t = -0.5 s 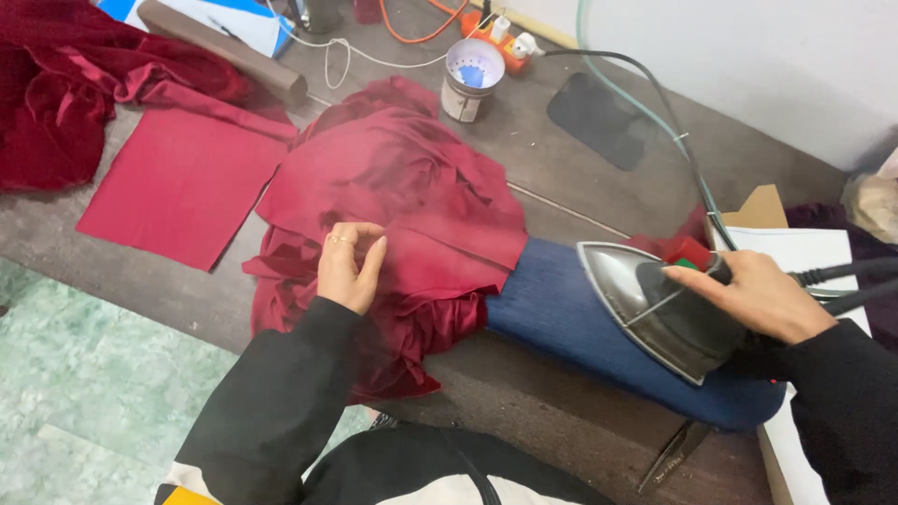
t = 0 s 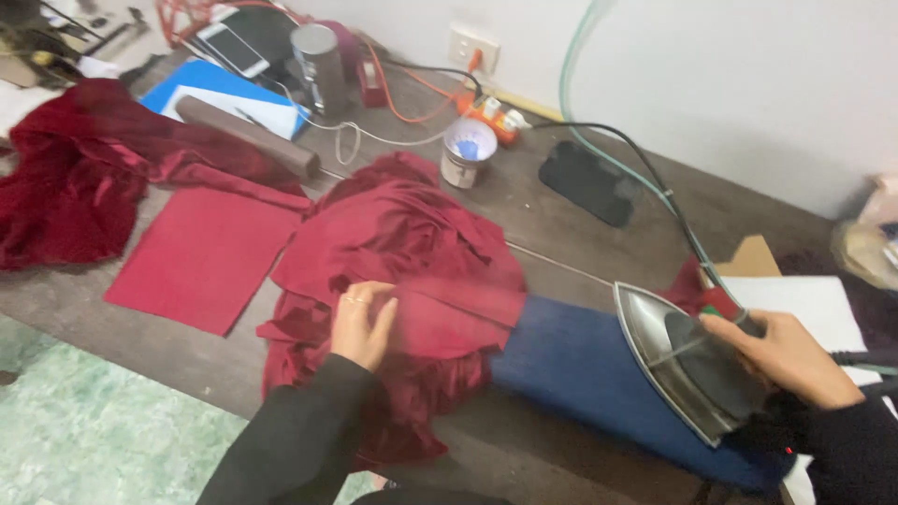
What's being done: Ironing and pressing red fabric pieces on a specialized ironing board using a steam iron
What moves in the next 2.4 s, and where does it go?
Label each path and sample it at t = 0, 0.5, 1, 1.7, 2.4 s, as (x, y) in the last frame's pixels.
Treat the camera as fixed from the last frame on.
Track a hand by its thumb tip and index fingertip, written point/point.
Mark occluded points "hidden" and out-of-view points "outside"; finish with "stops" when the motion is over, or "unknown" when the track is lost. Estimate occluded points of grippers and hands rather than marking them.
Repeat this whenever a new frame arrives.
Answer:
steam iron with red knob: (696, 362) (592, 318) (511, 297) (419, 257) (576, 332)
long brown wooden pressing block: (247, 136) (247, 136) (260, 145) (262, 151) (278, 135)
left hand: (393, 303)/(392, 290) (290, 194)/(282, 185) (241, 153)/(257, 122) (249, 165)/(254, 134) (274, 144)/(263, 124)
right hand: (702, 318)/(748, 355) (606, 285)/(618, 304) (521, 298)/(539, 287) (408, 267)/(442, 244) (588, 337)/(605, 311)

